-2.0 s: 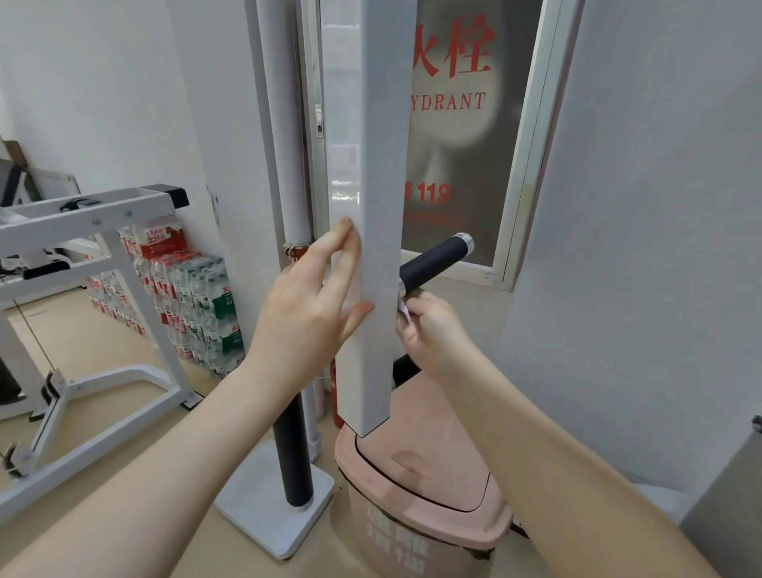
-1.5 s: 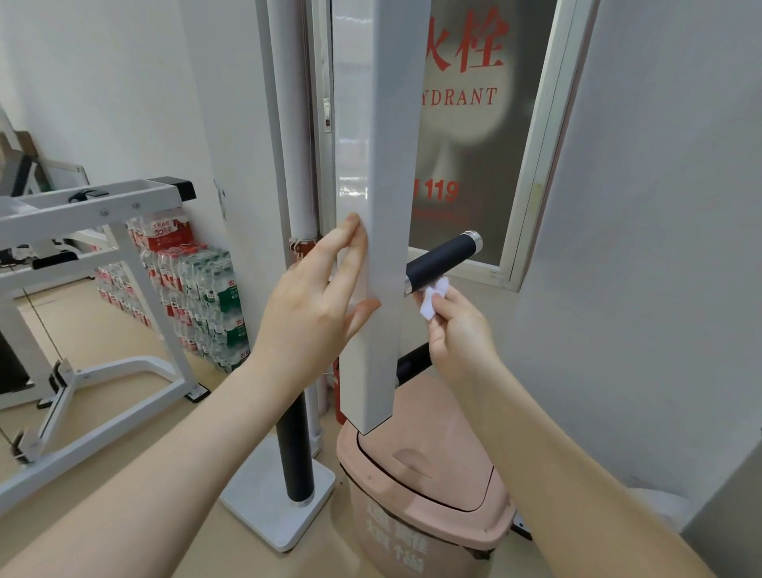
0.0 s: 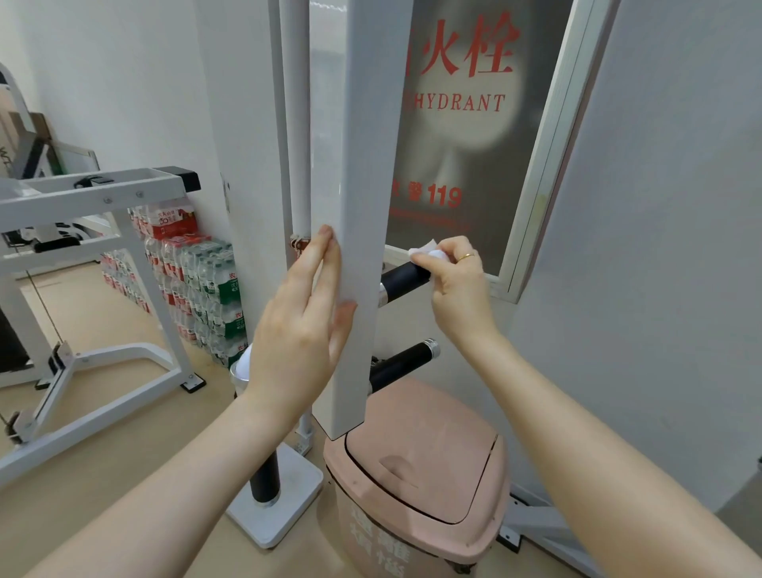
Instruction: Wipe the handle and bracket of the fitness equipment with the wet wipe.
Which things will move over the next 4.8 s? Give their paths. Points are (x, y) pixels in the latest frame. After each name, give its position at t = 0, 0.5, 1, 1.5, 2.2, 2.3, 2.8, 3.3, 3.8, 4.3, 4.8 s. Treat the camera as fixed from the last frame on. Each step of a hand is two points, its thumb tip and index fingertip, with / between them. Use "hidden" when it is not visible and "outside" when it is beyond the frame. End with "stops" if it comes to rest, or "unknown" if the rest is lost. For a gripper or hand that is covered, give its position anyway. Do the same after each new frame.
white wet wipe: (429, 251) (398, 255) (414, 249) (405, 272) (415, 302) (407, 304) (462, 274) (418, 271) (439, 248) (416, 329) outside
left hand: (340, 293)/(323, 240) (346, 302)/(329, 246) (344, 304)/(331, 248) (330, 304)/(335, 251) (330, 298)/(333, 250) (328, 300)/(333, 251) (332, 307)/(339, 255) (334, 309)/(339, 256) (338, 326)/(343, 264) (325, 372)/(336, 301) outside
right hand: (437, 272)/(410, 257) (428, 257)/(395, 265) (442, 268)/(410, 259) (403, 297)/(398, 273) (406, 308)/(402, 288) (396, 311)/(395, 292) (462, 270)/(468, 264) (428, 273)/(416, 265) (462, 269)/(445, 254) (440, 319)/(411, 305) outside

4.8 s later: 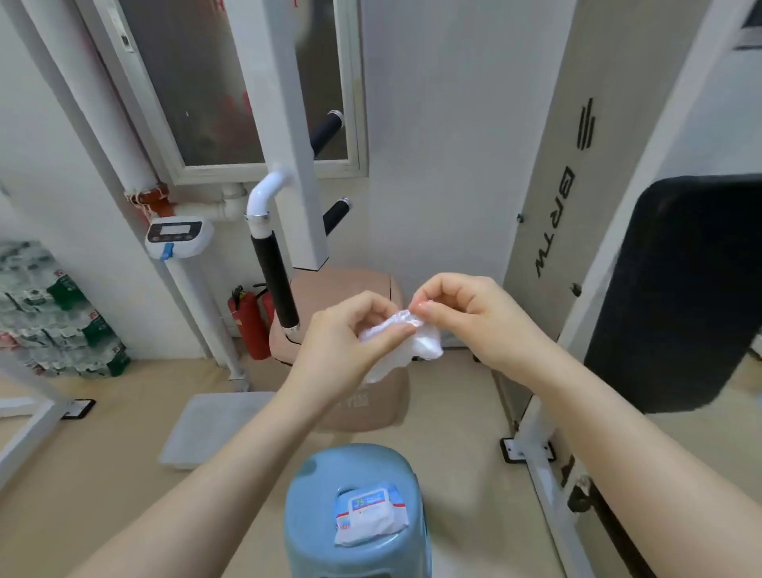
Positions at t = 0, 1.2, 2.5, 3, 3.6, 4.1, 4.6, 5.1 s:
white wet wipe: (402, 343) outside outside outside outside outside outside outside
left hand: (412, 323)/(405, 324) outside outside outside outside outside outside outside
right hand: (412, 306)/(408, 318) outside outside outside outside outside outside outside

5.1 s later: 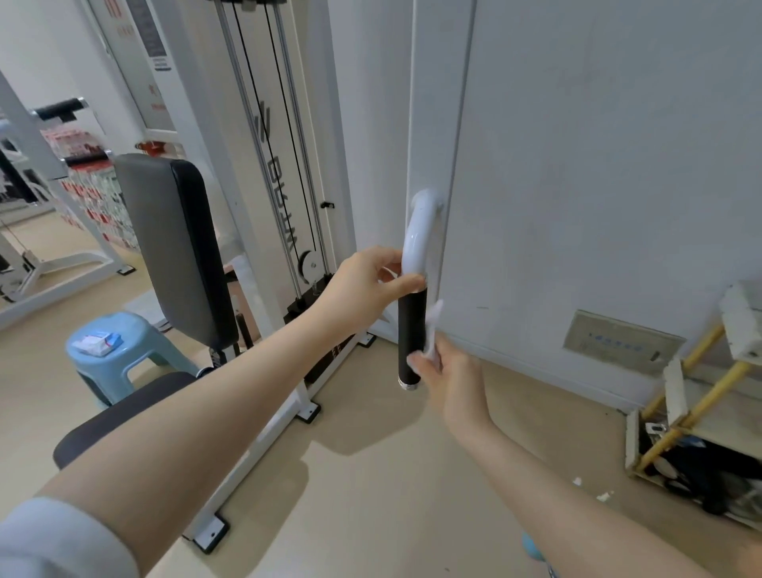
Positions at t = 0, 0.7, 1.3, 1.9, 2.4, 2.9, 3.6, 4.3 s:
white wet wipe: (433, 331) (458, 327) (478, 324) (403, 368) (392, 298) (388, 260) (384, 222) (390, 260)
left hand: (426, 276)/(426, 268) (447, 253)/(467, 275) (440, 263)/(445, 271) (416, 255)/(411, 188) (440, 194)/(444, 198) (414, 186)/(399, 207) (392, 201)/(381, 218) (383, 216)/(381, 223)
right hand: (414, 353)/(426, 369) (470, 354)/(456, 329) (497, 326)/(477, 329) (400, 356)/(393, 361) (393, 303)/(385, 312) (407, 224)/(397, 234) (388, 248)/(366, 238) (384, 258)/(373, 254)

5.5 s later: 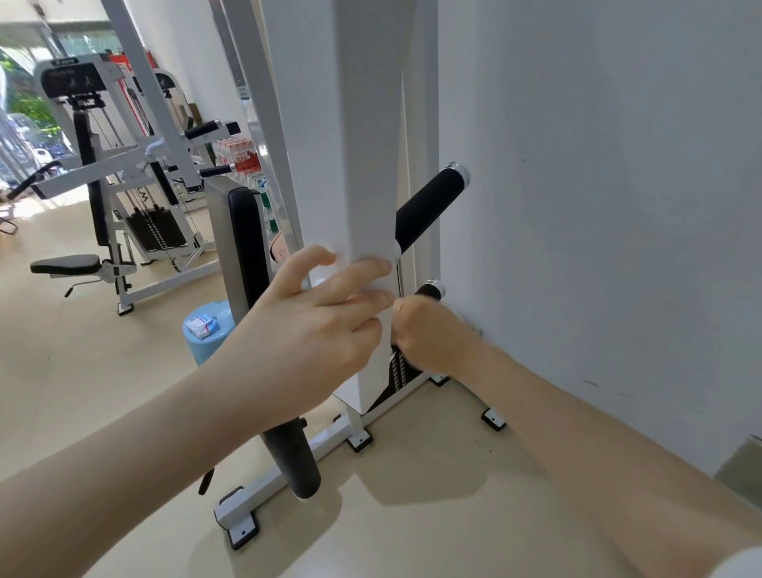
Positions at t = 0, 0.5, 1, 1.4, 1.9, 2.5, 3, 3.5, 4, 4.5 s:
white wet wipe: hidden (410, 303) (427, 211) (404, 206) hidden hidden (446, 189) (421, 251) hidden hidden
left hand: (354, 329)/(355, 335) (351, 307)/(362, 310) (355, 282)/(365, 196) (357, 286)/(323, 170) (319, 252)/(309, 163) (304, 261)/(309, 161) (302, 256)/(310, 164) (311, 251)/(315, 164) (319, 263)/(320, 167) (310, 267)/(312, 166)
right hand: (397, 320)/(395, 330) (409, 328)/(397, 318) (391, 237)/(364, 211) (406, 213)/(403, 210) (405, 214)/(384, 198) (401, 195)/(399, 209) (460, 172)/(447, 186) (419, 231)/(411, 224) (413, 170)/(414, 196) (418, 171)/(407, 200)

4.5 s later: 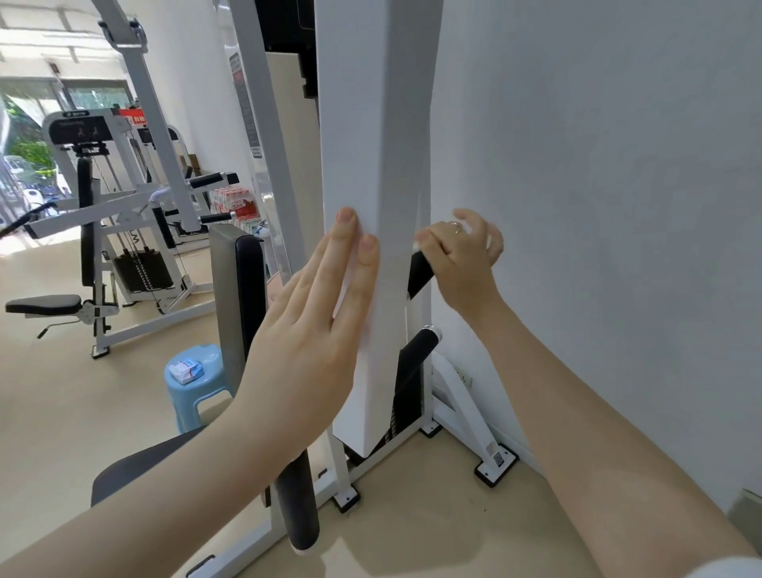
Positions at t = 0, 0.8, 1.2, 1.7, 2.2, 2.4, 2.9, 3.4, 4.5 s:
white wet wipe: hidden (443, 260) (441, 311) (463, 282) (461, 267) (423, 276) (455, 295) (506, 325) outside
left hand: (335, 312)/(350, 227) (350, 313)/(364, 231) (355, 313)/(369, 232) (356, 316)/(371, 234) (349, 303)/(355, 229) (340, 300)/(349, 226) (355, 303)/(355, 230) (393, 347)/(403, 249) outside
right hand: (427, 230)/(416, 254) (439, 269)/(437, 271) (430, 315)/(429, 300) (458, 288)/(464, 276) (456, 263)/(454, 256) (427, 288)/(410, 276) (427, 254)/(397, 267) (517, 318)/(504, 292) outside

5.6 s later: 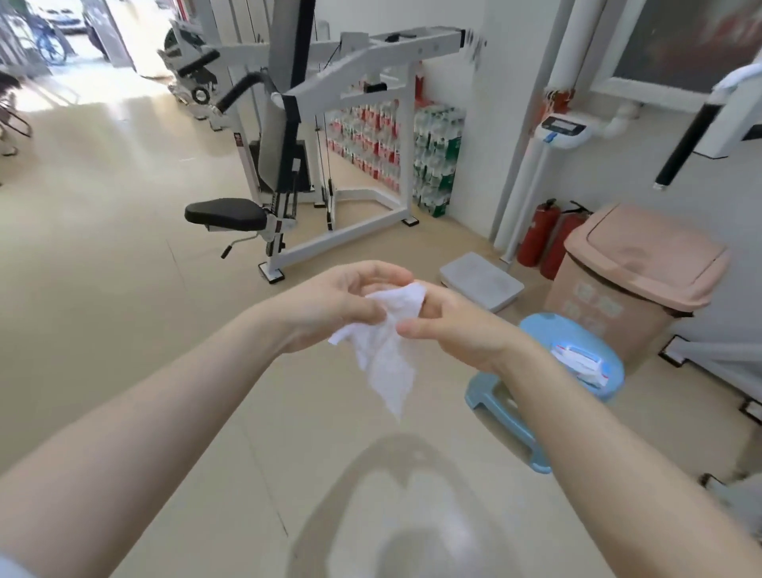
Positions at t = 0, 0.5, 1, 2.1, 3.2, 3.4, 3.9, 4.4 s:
white wet wipe: (385, 342) (284, 178) (252, 93) (276, 93) (257, 77) (247, 87) (232, 101) (245, 86)
left hand: (381, 321)/(416, 288) (268, 171)/(280, 177) (241, 94)/(244, 88) (266, 94)/(273, 85) (246, 86)/(252, 86) (241, 91)/(248, 94) (241, 73)/(249, 79) (252, 78)/(254, 76)
right hand: (390, 334)/(367, 303) (278, 154)/(280, 158) (262, 90)/(249, 79) (272, 92)/(280, 96) (260, 74)/(267, 81) (253, 78)/(255, 88) (237, 99)/(238, 98) (242, 83)/(253, 84)

